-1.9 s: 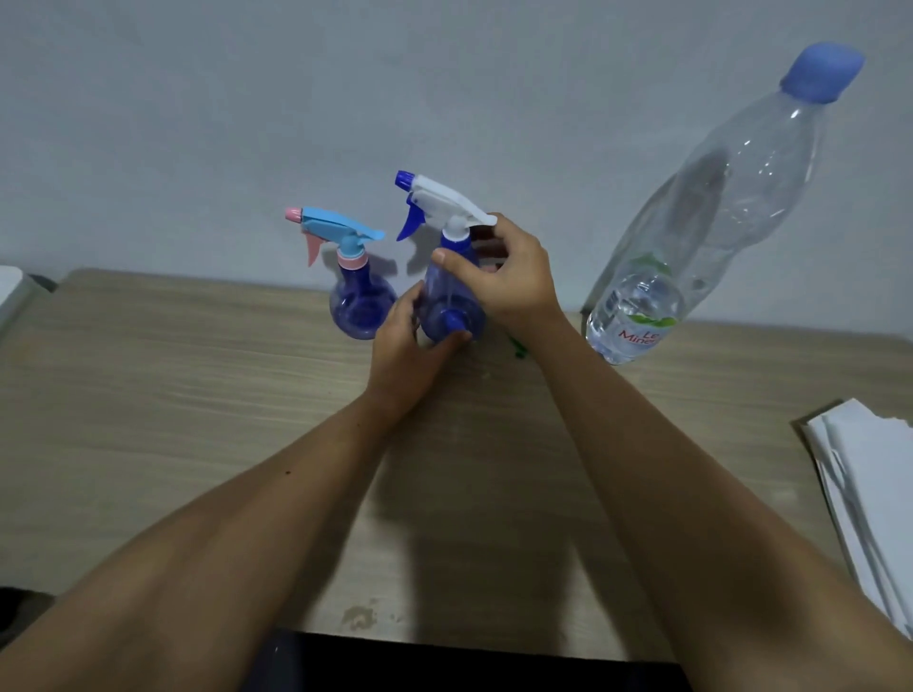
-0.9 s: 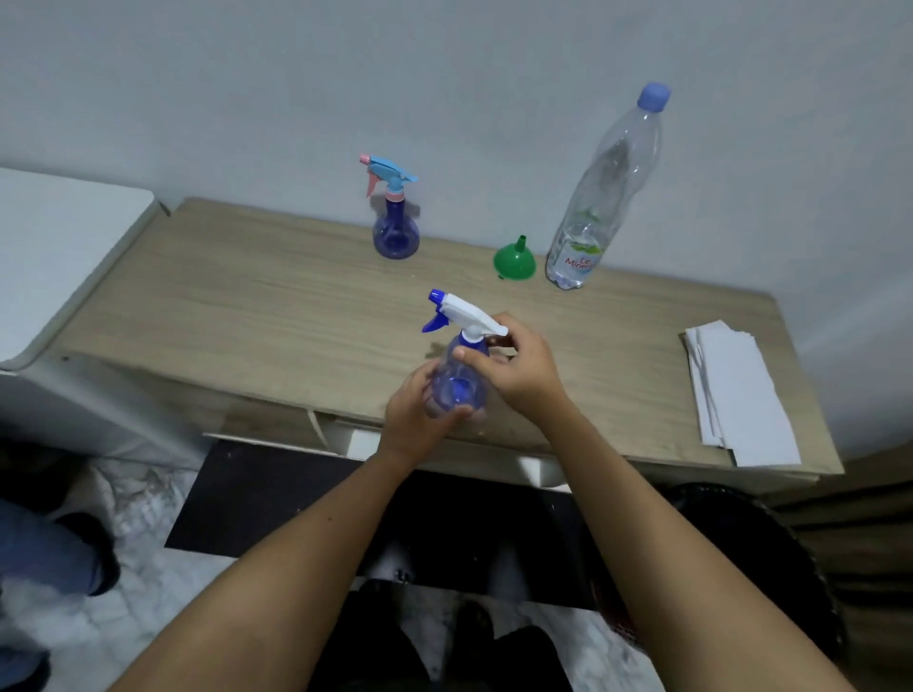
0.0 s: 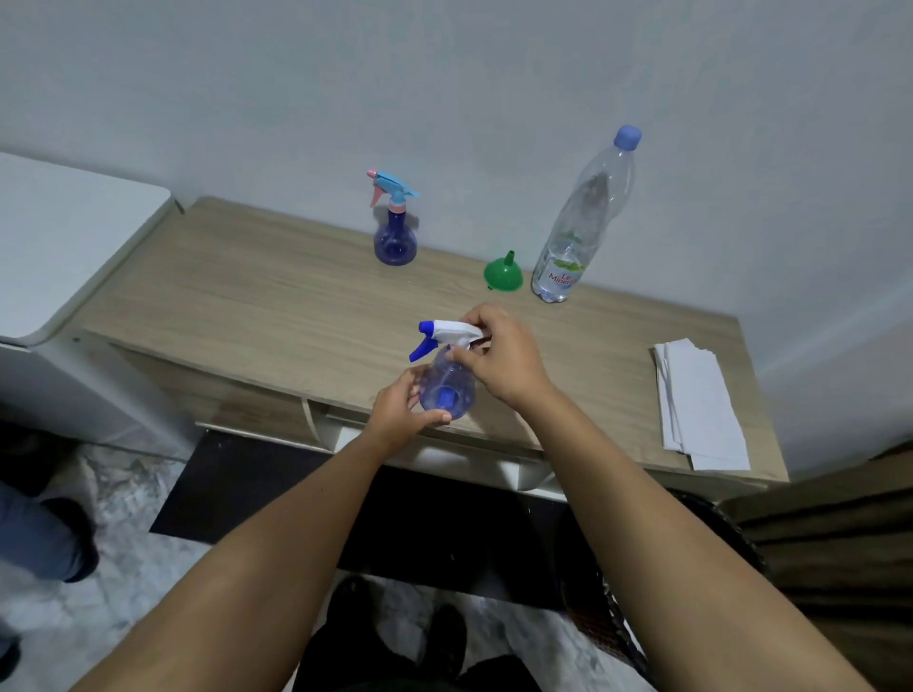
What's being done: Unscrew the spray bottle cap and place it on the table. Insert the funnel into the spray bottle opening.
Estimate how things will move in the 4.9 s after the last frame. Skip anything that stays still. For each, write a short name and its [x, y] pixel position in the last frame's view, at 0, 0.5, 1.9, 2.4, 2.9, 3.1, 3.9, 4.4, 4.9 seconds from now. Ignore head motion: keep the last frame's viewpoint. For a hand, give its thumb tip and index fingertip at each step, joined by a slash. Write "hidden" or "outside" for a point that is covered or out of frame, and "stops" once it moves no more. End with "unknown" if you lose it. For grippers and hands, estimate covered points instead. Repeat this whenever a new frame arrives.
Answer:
white and blue spray nozzle: [452, 335] [453, 336] [457, 334] [458, 329] [484, 281] [510, 235] [529, 332] [495, 365] [497, 365]
right hand: [453, 356]/[464, 335] [450, 362]/[467, 341] [458, 361]/[473, 339] [452, 367]/[472, 342] [477, 316]/[501, 281] [500, 274]/[534, 237] [524, 358]/[545, 334] [496, 380]/[509, 365] [498, 377]/[514, 365]

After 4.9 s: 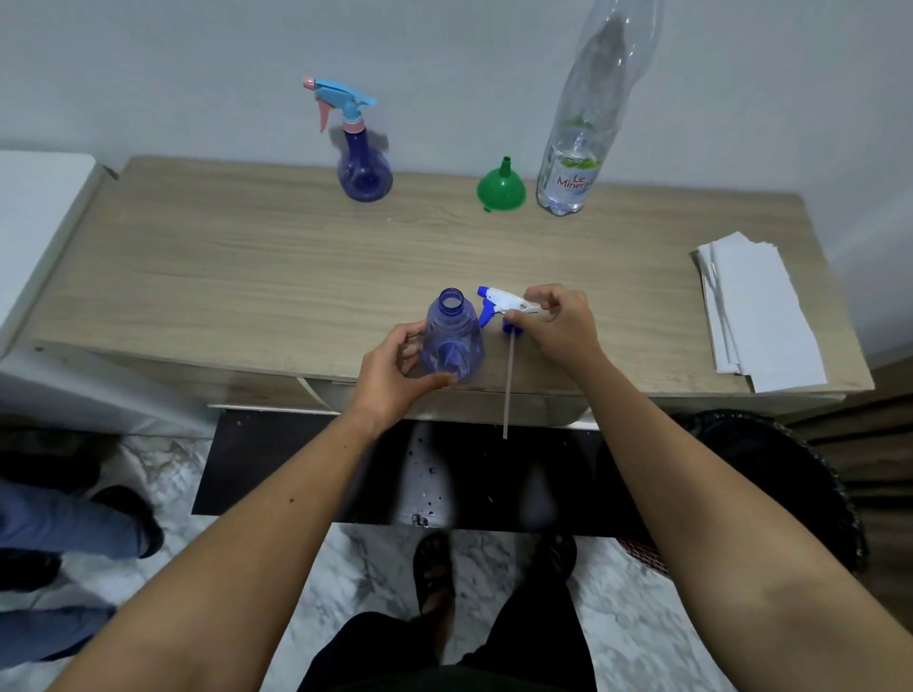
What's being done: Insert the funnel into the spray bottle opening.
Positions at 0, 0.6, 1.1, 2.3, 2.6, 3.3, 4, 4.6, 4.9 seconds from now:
green funnel: [501, 187] [501, 187] [498, 186] [524, 278] [505, 284] [466, 267] [461, 273] [453, 275] [451, 276]
left hand: [450, 387]/[430, 336] [454, 382]/[422, 334] [460, 378]/[425, 333] [467, 384]/[435, 334] [467, 382]/[432, 333] [464, 380]/[434, 332] [465, 381]/[435, 334] [470, 383]/[431, 329] [474, 379]/[416, 320]
right hand: [510, 318]/[527, 300] [504, 220]/[526, 187] [492, 200]/[512, 165] [494, 306]/[507, 268] [481, 305]/[484, 280] [423, 320]/[442, 237] [430, 306]/[451, 235] [454, 302]/[473, 233] [484, 297]/[500, 238]

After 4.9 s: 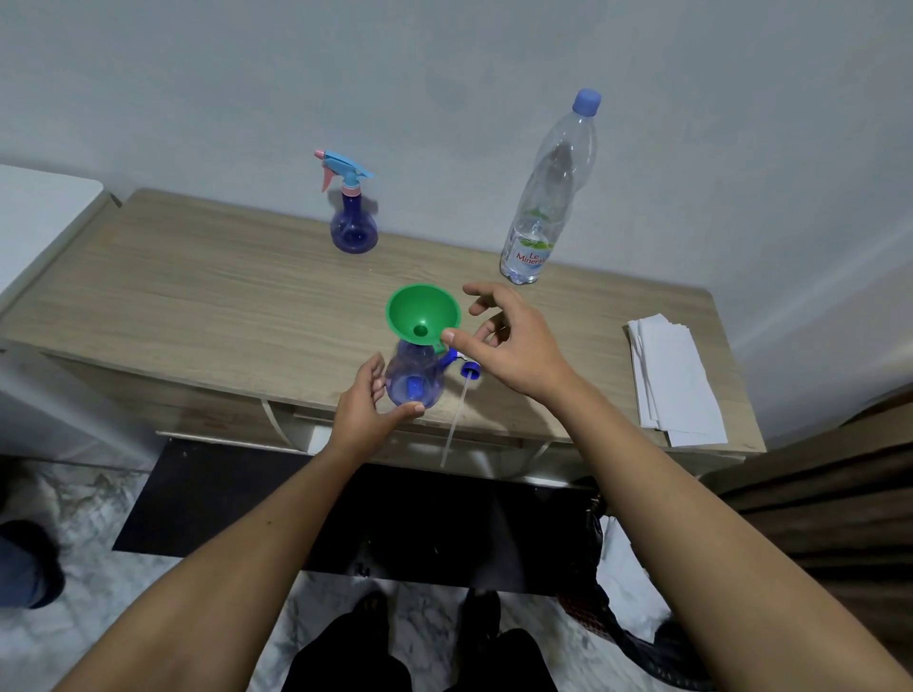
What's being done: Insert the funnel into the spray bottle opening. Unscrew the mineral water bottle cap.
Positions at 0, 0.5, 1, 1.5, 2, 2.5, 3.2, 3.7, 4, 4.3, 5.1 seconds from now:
clear mineral water bottle: [549, 194] [549, 194] [549, 194] [555, 187] [569, 224] [590, 319] [570, 343] stops
light blue bottle cap: [586, 103] [586, 103] [586, 103] [587, 101] [607, 139] [646, 237] [655, 265] [643, 258] [646, 257] stops
left hand: [432, 409]/[385, 356] [480, 424]/[462, 399] [559, 309]/[521, 284] [570, 222]/[524, 188] [580, 263]/[542, 228] [605, 364]/[560, 315] [591, 391]/[553, 331] [580, 382]/[550, 324] [586, 384]/[552, 324] [585, 385]/[552, 326] [576, 386]/[554, 329]
right hand: [446, 333]/[464, 289] [514, 331]/[530, 297] [587, 258]/[599, 236] [561, 172]/[590, 133] [577, 208]/[607, 169] [597, 312]/[642, 264] [613, 269]/[643, 257] [617, 265]/[621, 244] [622, 265]/[631, 249] [617, 269]/[638, 247] [629, 266]/[625, 233]

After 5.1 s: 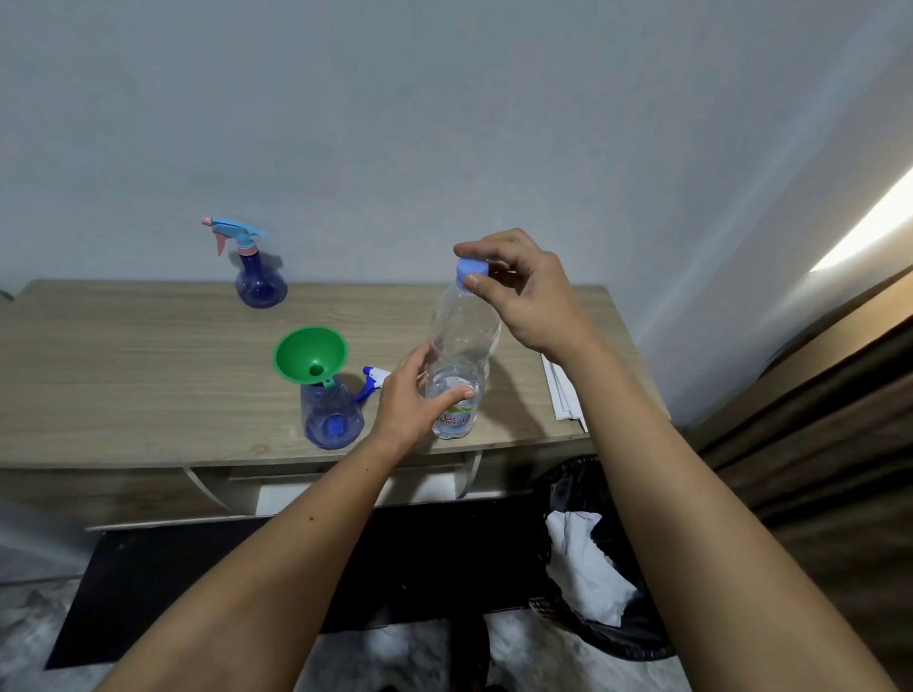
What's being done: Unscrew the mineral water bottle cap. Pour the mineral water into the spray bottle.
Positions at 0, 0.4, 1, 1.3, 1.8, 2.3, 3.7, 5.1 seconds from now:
clear mineral water bottle: [462, 352] [457, 352] [461, 347] [461, 346] [464, 346] [462, 349] [430, 391] [466, 373]
light blue bottle cap: [472, 270] [512, 260] [519, 412] [513, 423] hidden hidden hidden [503, 428]
left hand: [472, 393]/[445, 345] [470, 396]/[442, 348] [470, 395]/[443, 344] [470, 396]/[442, 343] [474, 396]/[445, 337] [400, 444]/[370, 402] [341, 411]/[314, 383] [341, 413]/[316, 382]
right hand: [471, 280]/[461, 253] [514, 281]/[512, 247] [516, 426]/[518, 407] [510, 438]/[513, 418] [495, 405]/[508, 382] [442, 384]/[483, 340] [410, 389]/[436, 350] [435, 392]/[436, 336]

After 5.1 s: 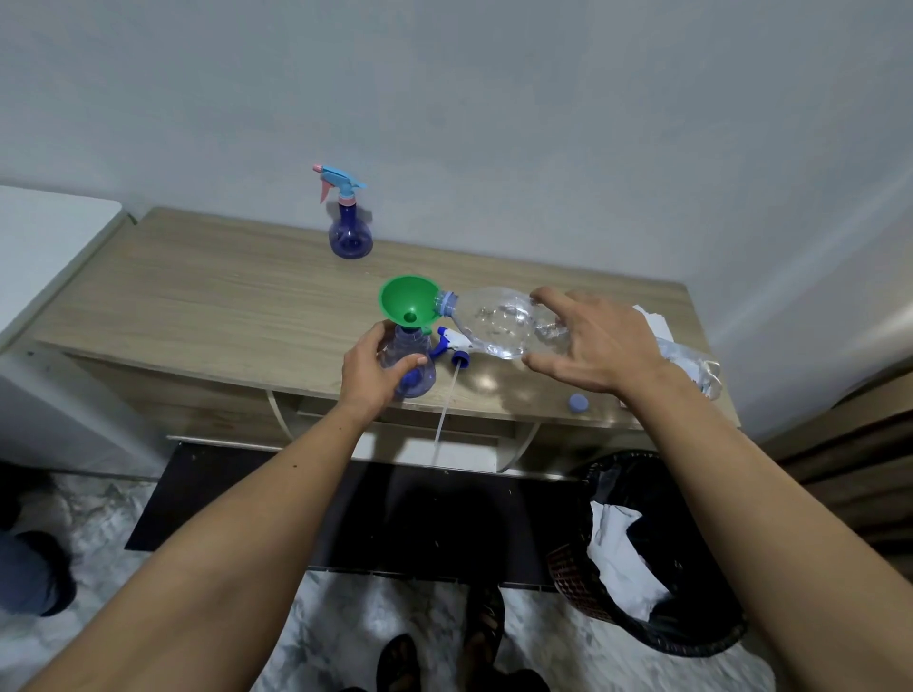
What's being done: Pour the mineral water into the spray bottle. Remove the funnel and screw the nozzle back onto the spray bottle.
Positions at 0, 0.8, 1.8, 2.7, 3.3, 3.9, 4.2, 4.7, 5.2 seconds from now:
green funnel: [411, 301] [411, 301] [411, 301] [411, 301] [411, 301] [416, 294] [428, 273] [428, 289] [430, 293]
clear mineral water bottle: [564, 335] [552, 334] [544, 297] [549, 300] [552, 291] stops
right hand: [527, 351]/[533, 298] [521, 353]/[531, 301] [523, 312]/[562, 282] [525, 318]/[567, 283] [497, 343]/[529, 328] [424, 324]/[431, 310] [446, 287]/[449, 278] [452, 314]/[447, 306] [457, 322]/[452, 311]

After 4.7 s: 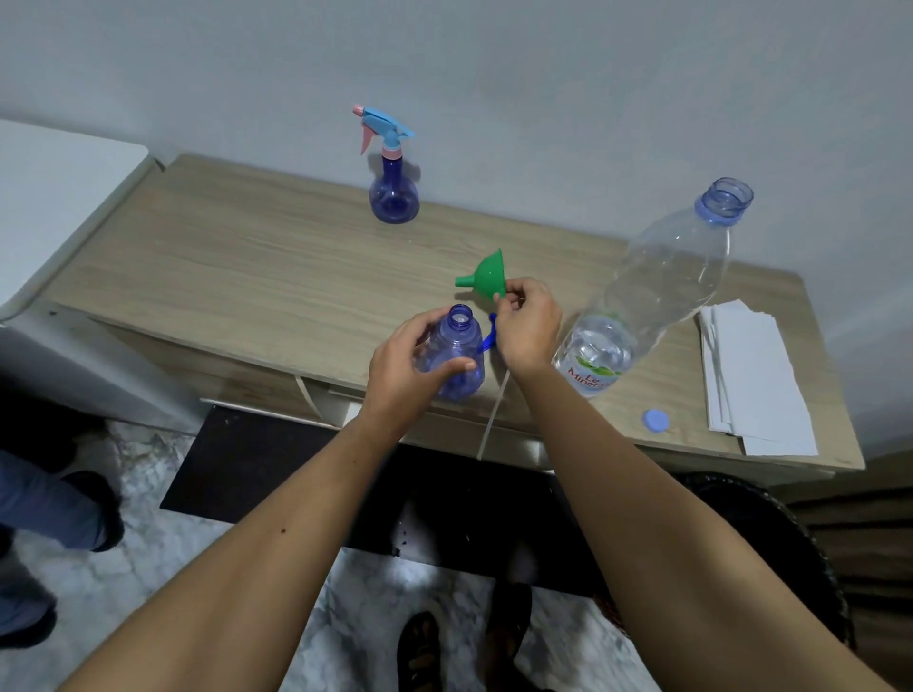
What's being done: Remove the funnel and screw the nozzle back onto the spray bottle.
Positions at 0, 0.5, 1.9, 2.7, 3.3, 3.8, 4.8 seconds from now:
white and blue spray nozzle: [491, 332] [491, 332] [518, 306] [529, 144] [464, 274] [454, 297] [462, 285]
green funnel: [486, 275] [491, 281] [433, 265] stops
right hand: [510, 301]/[504, 290] [513, 309]/[509, 295] [500, 347]/[520, 292] [502, 219]/[539, 109] [455, 327]/[458, 269] [462, 327]/[457, 299] [455, 340]/[461, 309]

